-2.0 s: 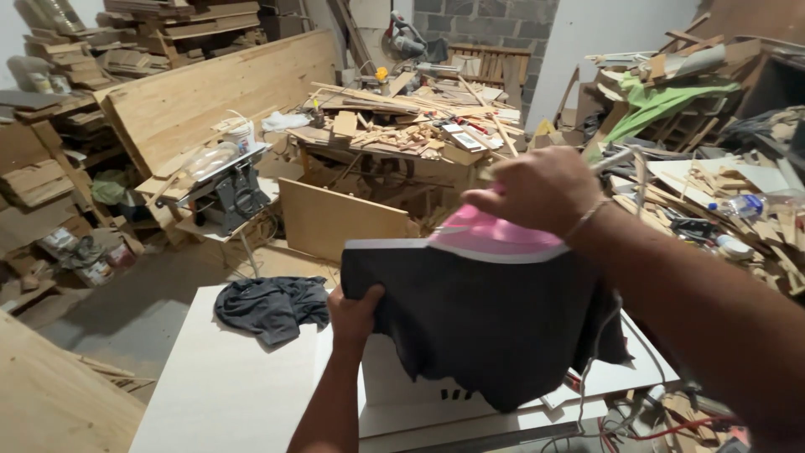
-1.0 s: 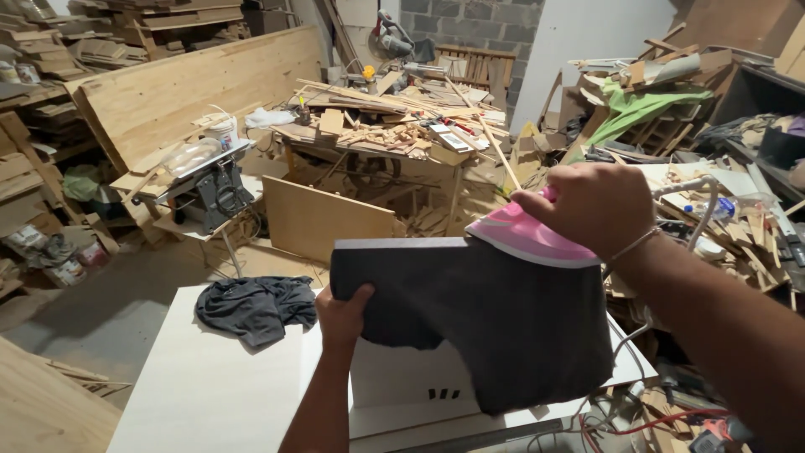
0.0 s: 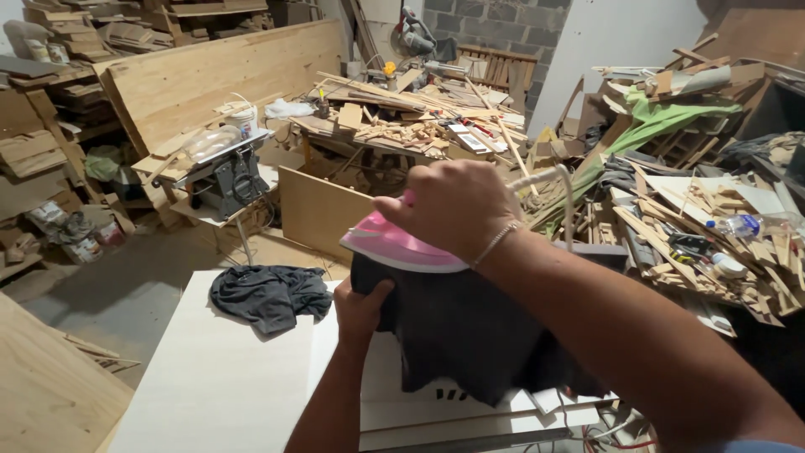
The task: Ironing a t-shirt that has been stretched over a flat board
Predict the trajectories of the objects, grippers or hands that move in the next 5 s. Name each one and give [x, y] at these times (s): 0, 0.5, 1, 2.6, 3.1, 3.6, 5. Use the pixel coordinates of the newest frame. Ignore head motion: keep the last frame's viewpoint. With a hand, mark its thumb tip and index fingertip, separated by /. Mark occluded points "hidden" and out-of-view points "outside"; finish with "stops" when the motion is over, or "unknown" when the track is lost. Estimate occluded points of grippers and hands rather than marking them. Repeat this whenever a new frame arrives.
pink clothes iron: [410, 242] [431, 234] [551, 238] [569, 327] [581, 337] [596, 348] [596, 348]
dark gray t-shirt cloth: [465, 327] [467, 315] [489, 316] hidden [408, 383] [459, 323] [497, 294]
right hand: [373, 211]/[424, 207] [403, 194]/[443, 206] [527, 200]/[565, 205] [562, 337]/[571, 337] [572, 372]/[582, 355] [613, 358]/[590, 378] [685, 297]/[675, 287]

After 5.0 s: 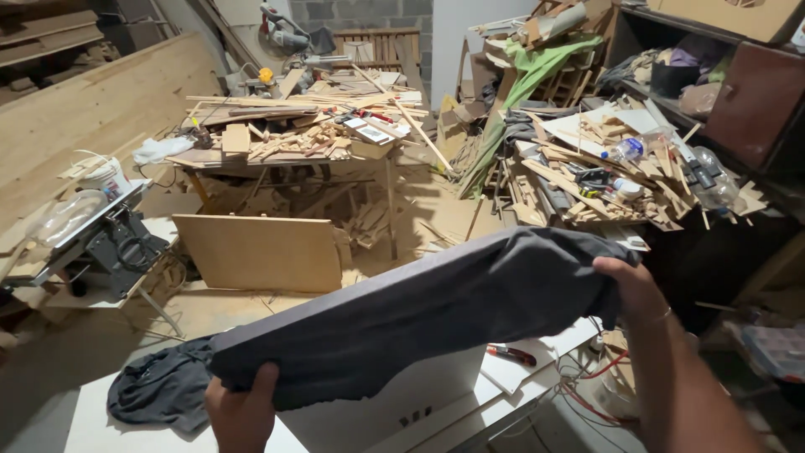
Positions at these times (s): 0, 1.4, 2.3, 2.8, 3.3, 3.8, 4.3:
dark gray t-shirt cloth: [421, 315] [399, 333] [442, 311] [445, 315] [402, 327] [353, 356] [356, 352]
left hand: [269, 365]/[259, 362] [168, 401]/[164, 368] [193, 373]/[185, 361] [205, 364]/[196, 352] [230, 350]/[215, 342] [234, 377]/[211, 367] [206, 384]/[220, 402]
right hand: [595, 257]/[585, 247] [542, 231]/[535, 236] [603, 220]/[596, 221] [556, 213]/[549, 212] [433, 259]/[407, 275] [517, 261]/[488, 238] [508, 250]/[504, 237]

